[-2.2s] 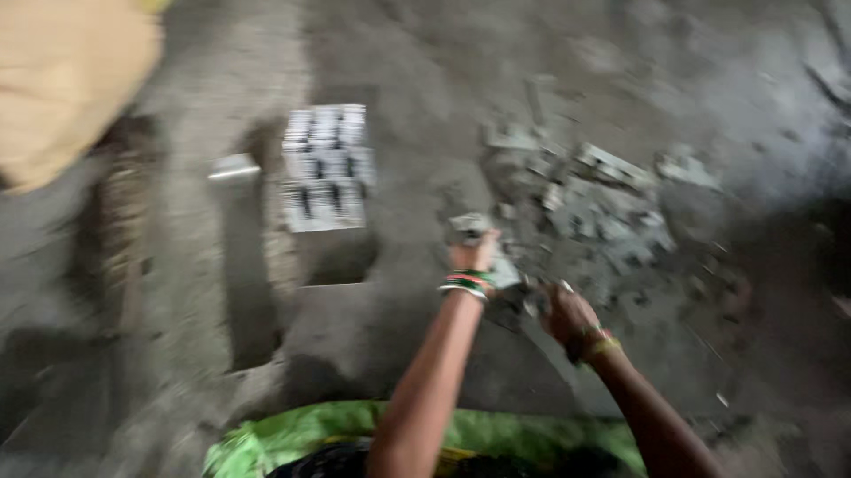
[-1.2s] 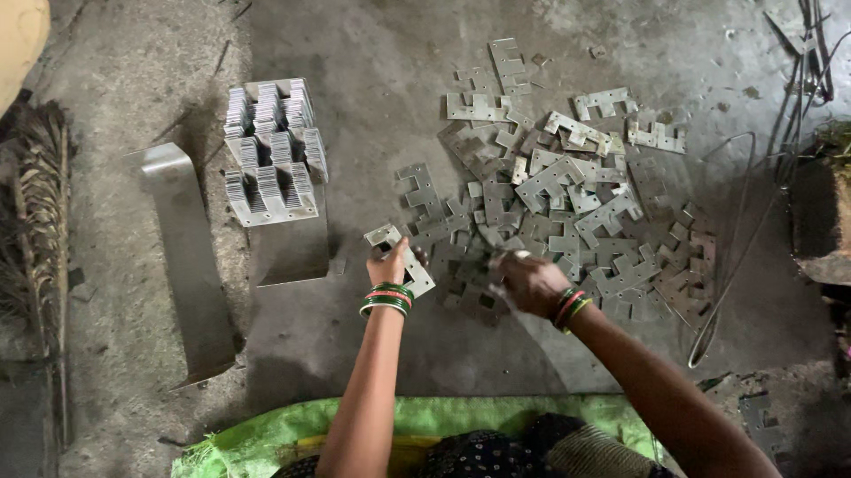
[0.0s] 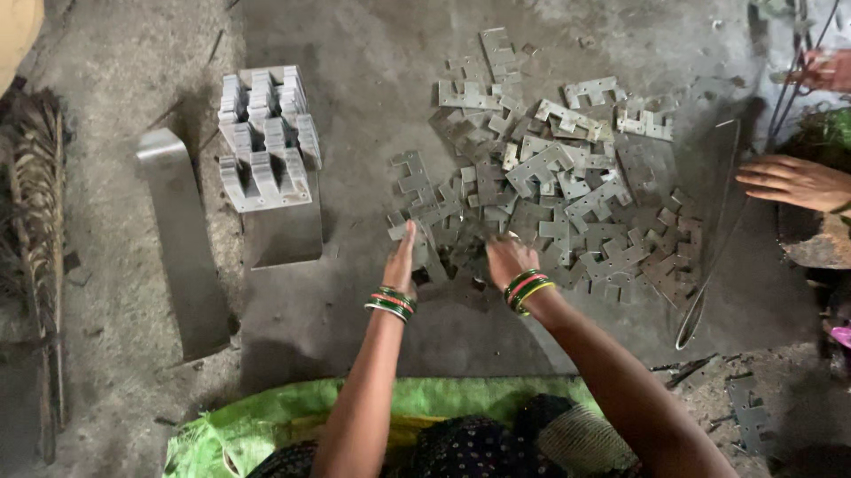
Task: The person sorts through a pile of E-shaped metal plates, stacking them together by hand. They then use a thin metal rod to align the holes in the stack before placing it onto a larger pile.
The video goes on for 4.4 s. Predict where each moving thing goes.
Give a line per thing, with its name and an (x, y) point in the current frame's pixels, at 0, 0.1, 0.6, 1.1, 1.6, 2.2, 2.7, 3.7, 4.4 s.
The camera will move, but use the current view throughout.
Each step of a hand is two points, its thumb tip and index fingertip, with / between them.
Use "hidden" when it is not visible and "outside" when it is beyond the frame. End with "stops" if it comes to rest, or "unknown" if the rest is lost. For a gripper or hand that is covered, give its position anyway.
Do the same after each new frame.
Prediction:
small stack of E-shaped metal plates: (420, 250) (417, 253) (429, 266) (410, 263) (395, 261) (390, 267) (364, 262) (383, 273) (395, 267)
E-shaped metal plate: (412, 179) (412, 179) (412, 179) (412, 179) (412, 179) (412, 179) (388, 214) hidden hidden
left hand: (407, 235)/(411, 224) (401, 232)/(404, 225) (405, 229)/(436, 242) (383, 237)/(381, 240) (379, 237)/(383, 238) (359, 239)/(391, 240) (317, 245)/(364, 235) (339, 249)/(381, 243) (350, 245)/(372, 235)
right hand: (499, 257)/(494, 247) (495, 256)/(494, 246) (459, 250)/(469, 220) (483, 253)/(481, 236) (467, 275)/(465, 271) (421, 199)/(437, 170) (404, 211)/(403, 189) (451, 237)/(434, 232) (473, 223)/(446, 208)

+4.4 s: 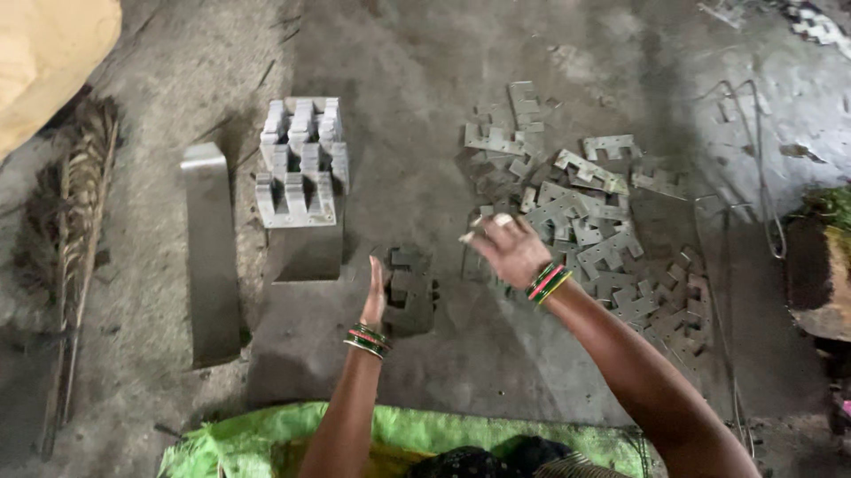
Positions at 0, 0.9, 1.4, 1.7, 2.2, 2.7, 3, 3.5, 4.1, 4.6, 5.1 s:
small stack of E-shaped metal plates: (410, 289) (436, 281) (485, 268) (467, 278) (486, 287) (480, 296) (477, 291) (493, 302) (495, 306) (490, 303) (477, 304)
left hand: (369, 263)/(390, 256) (443, 268)/(435, 255) (490, 254)/(487, 249) (470, 262)/(470, 257) (485, 269)/(487, 265) (467, 267)/(477, 271) (460, 258)/(472, 265) (482, 265)/(490, 267) (474, 268)/(495, 279) (466, 273)/(482, 276) (469, 281)/(486, 288)
right hand: (493, 254)/(469, 237) (662, 270)/(670, 245) (717, 372)/(727, 368) (680, 305)/(699, 307) (578, 301)/(579, 295) (550, 298)/(561, 282) (546, 276)/(544, 258) (548, 343)/(553, 317) (560, 312)/(577, 301) (566, 325)/(598, 306) (588, 310)/(596, 302)

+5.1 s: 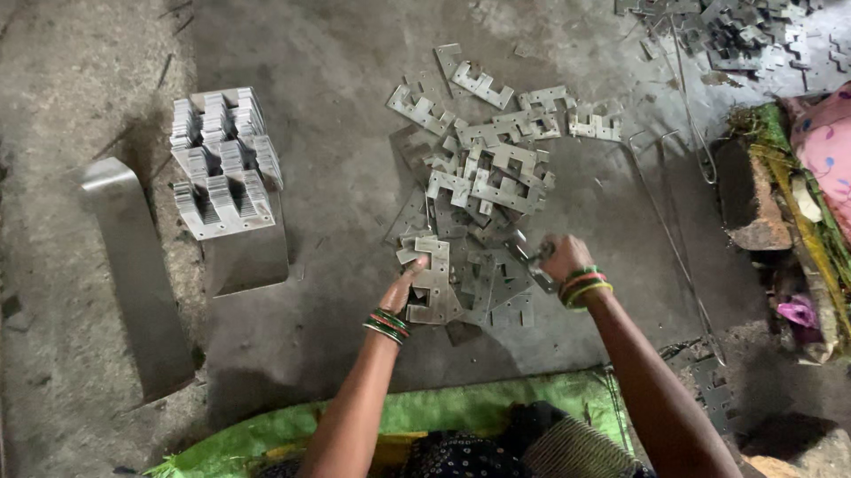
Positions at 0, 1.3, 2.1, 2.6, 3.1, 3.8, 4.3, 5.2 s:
small stack of E-shaped metal plates: (429, 279) (411, 283) (419, 287) (425, 292) (388, 286) (374, 286) (367, 281) (384, 283)
left hand: (417, 258)/(437, 261) (389, 258)/(424, 264) (405, 261)/(422, 266) (413, 269)/(426, 275) (359, 269)/(385, 267) (338, 266)/(369, 263) (331, 262)/(367, 256) (355, 261)/(388, 258)
right hand: (537, 262)/(543, 253) (499, 263)/(484, 239) (494, 256)/(486, 249) (507, 337)/(491, 316) (451, 264)/(453, 237) (470, 273)/(485, 249) (451, 302)/(459, 278) (516, 258)/(522, 239)

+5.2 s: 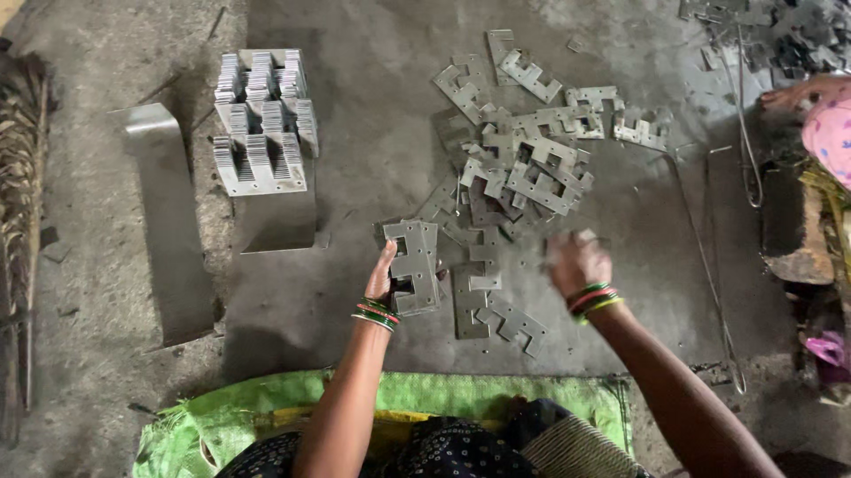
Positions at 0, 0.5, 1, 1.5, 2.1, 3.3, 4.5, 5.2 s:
small stack of E-shaped metal plates: (414, 267) (427, 272) (427, 269) (414, 264) (411, 261) (403, 266) (419, 271) (392, 244)
left hand: (389, 241)/(420, 243) (405, 249)/(425, 250) (409, 252)/(440, 261) (397, 251)/(416, 248) (406, 259)/(407, 245) (426, 284)/(414, 262) (424, 298)/(411, 247) (411, 257)/(383, 230)
right hand: (547, 262)/(556, 244) (522, 295)/(530, 294) (460, 295)/(488, 264) (457, 268)/(464, 249) (435, 273)/(441, 229) (436, 286)/(444, 237) (438, 295)/(441, 249) (434, 299)/(455, 250)

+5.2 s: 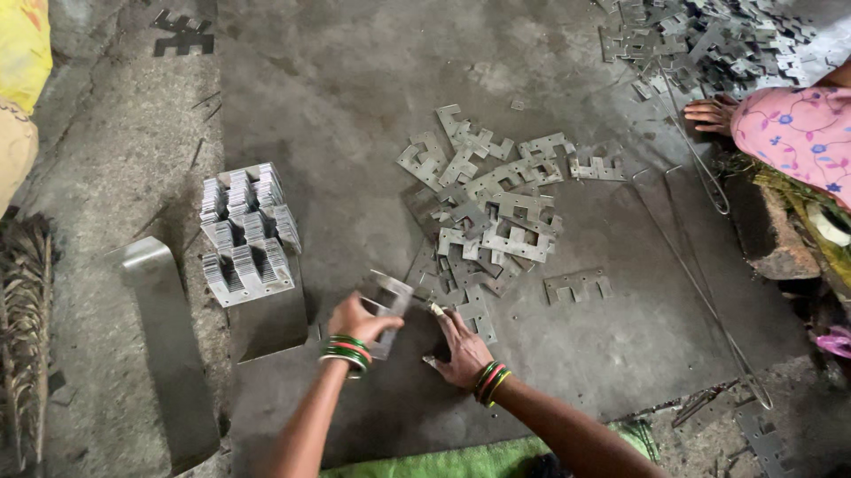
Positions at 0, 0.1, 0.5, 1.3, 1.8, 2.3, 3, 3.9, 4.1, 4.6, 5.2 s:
small stack of E-shaped metal plates: (384, 313) (360, 299) (278, 302) (249, 295) (255, 300) (261, 303) hidden hidden hidden hidden hidden
large stack of E-shaped metal plates: (247, 234) (247, 234) (247, 234) (247, 234) (247, 234) (247, 234) (233, 291) (208, 279) (210, 274) (195, 261) (218, 260)
bent sheet metal tray: (267, 325) (267, 325) (267, 325) (267, 325) (267, 325) (270, 341) (275, 389) (266, 392) (269, 389) (286, 368) (286, 368)
left hand: (398, 322)/(370, 302) (378, 306)/(349, 296) (271, 334)/(261, 284) (258, 322)/(242, 272) (266, 321)/(247, 269) (300, 360)/(298, 356) (304, 421)/(305, 404) (303, 421)/(301, 405) (299, 426)/(300, 406) (251, 366)/(248, 365) (211, 308)/(215, 300)
right hand: (430, 359)/(441, 307) (428, 358)/(434, 308) (428, 361)/(426, 316) (420, 362)/(418, 326) (430, 363)/(427, 331) (428, 361)/(424, 329) (348, 370)/(329, 331) (280, 359)/(262, 328) (285, 352)/(265, 324) (282, 331)/(276, 280) (264, 276)/(286, 243)

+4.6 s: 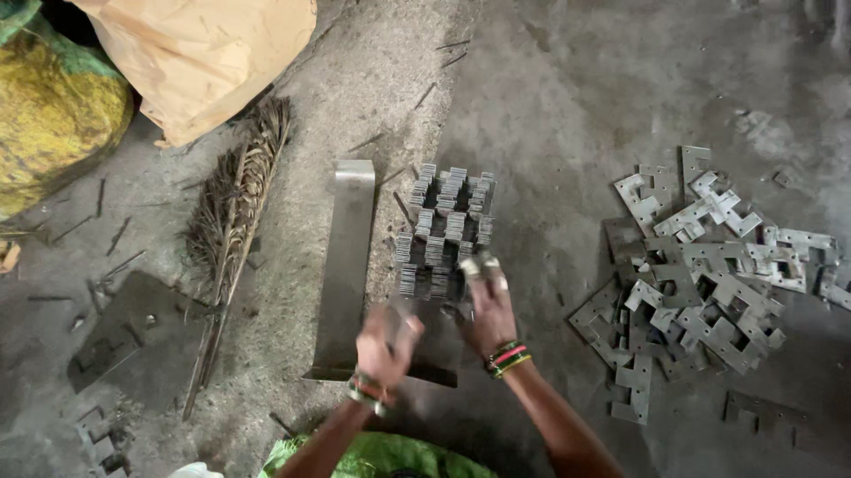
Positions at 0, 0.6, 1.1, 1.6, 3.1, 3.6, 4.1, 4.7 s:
large stack of E-shaped metal plates: (445, 235) (443, 230) (435, 233) (451, 220) (521, 270) stops
left hand: (411, 323)/(405, 318) (391, 249)/(392, 240) (377, 175)/(383, 178) (403, 170)/(434, 169) (499, 254)/(490, 208) (429, 365)/(450, 351) (496, 382)/(513, 368) (492, 375)/(507, 361)
right hand: (453, 311)/(470, 264) (461, 253)/(488, 229) (474, 216)/(502, 198) (477, 213)/(502, 189) outside outside outside outside

